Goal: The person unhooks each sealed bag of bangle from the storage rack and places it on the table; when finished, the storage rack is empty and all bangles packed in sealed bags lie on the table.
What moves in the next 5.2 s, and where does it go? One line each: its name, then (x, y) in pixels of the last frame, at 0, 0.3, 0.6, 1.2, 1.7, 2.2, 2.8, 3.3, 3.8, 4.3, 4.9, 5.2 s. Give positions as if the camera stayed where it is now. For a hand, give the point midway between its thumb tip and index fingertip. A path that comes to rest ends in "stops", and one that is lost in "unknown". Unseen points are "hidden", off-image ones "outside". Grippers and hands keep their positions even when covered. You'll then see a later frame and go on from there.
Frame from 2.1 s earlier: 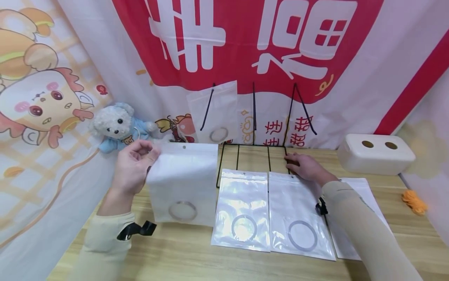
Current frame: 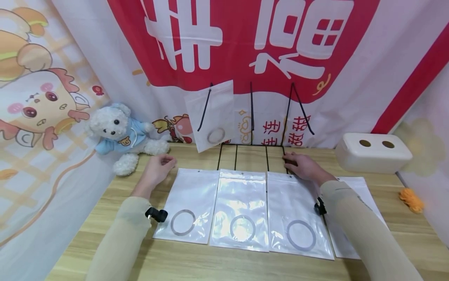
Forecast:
clear sealed bag with a bangle: (211, 116) (211, 116) (211, 116) (211, 116) (211, 118) (210, 122) (206, 134) (202, 146) (199, 157) (193, 164) (146, 181) (123, 194)
left hand: (173, 159) (173, 141) (177, 119) (186, 102) (185, 100) (182, 100) (177, 106) (172, 117) (167, 128) (158, 135) (110, 154) (93, 165)

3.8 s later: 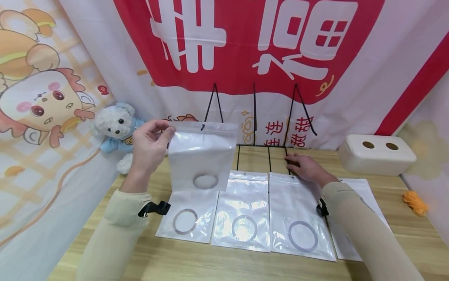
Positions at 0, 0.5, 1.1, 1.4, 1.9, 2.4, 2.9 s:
clear sealed bag with a bangle: (202, 157) (196, 164) (149, 180) (126, 193) (139, 195) (146, 198) (148, 200)
left hand: (171, 127) (162, 134) (115, 153) (98, 163) (120, 157) (130, 165) (134, 167)

